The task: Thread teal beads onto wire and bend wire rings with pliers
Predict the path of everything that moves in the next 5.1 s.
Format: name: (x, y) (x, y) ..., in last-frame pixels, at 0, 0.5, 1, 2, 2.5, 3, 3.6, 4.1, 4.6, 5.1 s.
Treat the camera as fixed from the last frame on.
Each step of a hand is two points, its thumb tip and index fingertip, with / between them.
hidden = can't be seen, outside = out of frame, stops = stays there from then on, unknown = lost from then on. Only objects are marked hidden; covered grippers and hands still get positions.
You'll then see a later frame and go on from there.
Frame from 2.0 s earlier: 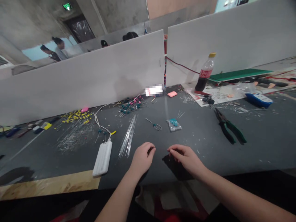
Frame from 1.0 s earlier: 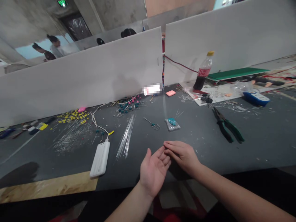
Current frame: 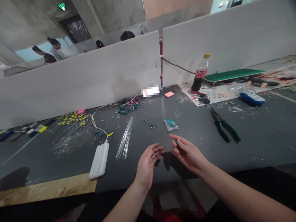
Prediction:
teal putty-like piece: (176, 142) (171, 150) hidden hidden hidden (165, 156) (161, 153) (157, 151) (157, 155) (151, 146)
left hand: (152, 147)/(158, 145) (157, 150)/(162, 150) (169, 166)/(170, 154) (162, 160)/(167, 159) (156, 151)/(155, 151) (162, 158)/(163, 162) (166, 164)/(170, 161) (153, 150)/(157, 150) (159, 156)/(156, 156) (154, 145)/(151, 147)
right hand: (177, 139)/(170, 136) (171, 150)/(166, 147) (165, 162)/(165, 159) (165, 158)/(166, 159) (167, 153)/(168, 153) (165, 154)/(165, 156) (165, 164)/(165, 158) (167, 152)/(165, 153) (166, 158)/(166, 155) (166, 156)/(165, 154)

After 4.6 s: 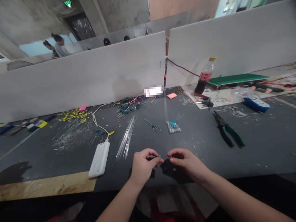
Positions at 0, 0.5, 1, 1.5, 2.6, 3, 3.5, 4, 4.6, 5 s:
teal putty-like piece: (160, 156) (153, 147) (153, 147) hidden (165, 158) (168, 155) (173, 151) (177, 146) hidden hidden
left hand: (162, 158)/(158, 158) (156, 146)/(153, 148) (157, 147)/(154, 145) (156, 148)/(159, 147) (165, 159)/(162, 156) (166, 161)/(165, 156) (163, 159)/(165, 162) (159, 154)/(161, 153) (158, 152)/(159, 151) (157, 152)/(158, 151)
right hand: (169, 160)/(168, 157) (168, 158)/(168, 156) (168, 161)/(167, 158) (168, 157)/(167, 156) (169, 160)/(168, 157) (169, 163)/(163, 163) (175, 158)/(171, 162) (174, 149)/(177, 148) (175, 149)/(176, 150) (177, 148)/(181, 157)

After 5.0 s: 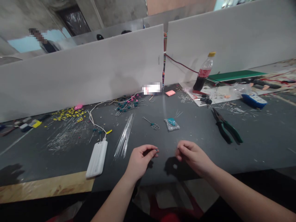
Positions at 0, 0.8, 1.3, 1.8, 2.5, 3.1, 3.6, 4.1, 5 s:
left hand: (156, 150)/(157, 149) (152, 147)/(154, 147) (149, 152)/(156, 143) (146, 146)/(149, 138) (142, 146)/(146, 141) stops
right hand: (177, 146)/(180, 155) (171, 148)/(168, 150) (167, 150)/(171, 160) (168, 152)/(164, 153) (157, 148)/(156, 151) (153, 159)/(150, 145) (158, 161)/(155, 146) (162, 163)/(158, 147) (158, 154)/(156, 139)

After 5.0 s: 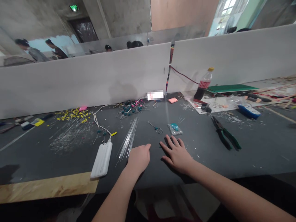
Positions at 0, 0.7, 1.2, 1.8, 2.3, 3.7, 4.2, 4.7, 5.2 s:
left hand: (148, 149)/(151, 146) (148, 150)/(151, 147) (148, 149)/(151, 147) (148, 150)/(150, 147) (148, 150)/(150, 147) (148, 151)/(151, 148) (149, 151)/(151, 148) (153, 156)/(153, 154) (152, 160)/(152, 154)
right hand: (163, 157)/(161, 143) (174, 171)/(167, 155) (168, 168)/(163, 152) (167, 169)/(162, 152) (173, 176)/(165, 158) (167, 159)/(164, 145) (176, 160)/(163, 155) (177, 162)/(163, 155) (177, 163)/(162, 157)

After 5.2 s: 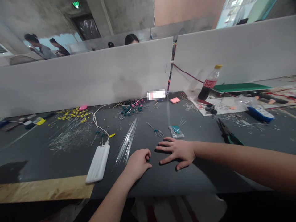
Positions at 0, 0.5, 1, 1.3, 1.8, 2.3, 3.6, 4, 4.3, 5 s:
teal putty-like piece: hidden hidden hidden hidden hidden (187, 143) (190, 165) (185, 168) (185, 171) (185, 173)
left hand: (150, 165)/(151, 160) (151, 156)/(151, 156) (139, 144)/(139, 147) (145, 149)/(146, 152) (146, 150)/(146, 152) (153, 155)/(156, 151) (202, 198)/(199, 172) (195, 185)/(192, 154) (191, 182)/(193, 162) (186, 180)/(191, 163)
right hand: (177, 171)/(161, 163) (178, 172)/(161, 164) (176, 166)/(162, 151) (177, 174)/(160, 163) (178, 171)/(162, 158) (205, 146)/(187, 140) (206, 160)/(184, 158) (208, 167)/(184, 166) (208, 169)/(183, 168) (208, 169)/(182, 170)

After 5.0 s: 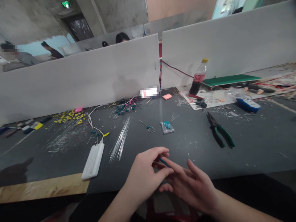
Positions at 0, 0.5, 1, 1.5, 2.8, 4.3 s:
left hand: (166, 169)/(171, 154) (165, 170)/(169, 153) (162, 165)/(168, 151) (158, 166)/(166, 152) (163, 166)/(167, 150) (164, 163)/(167, 151)

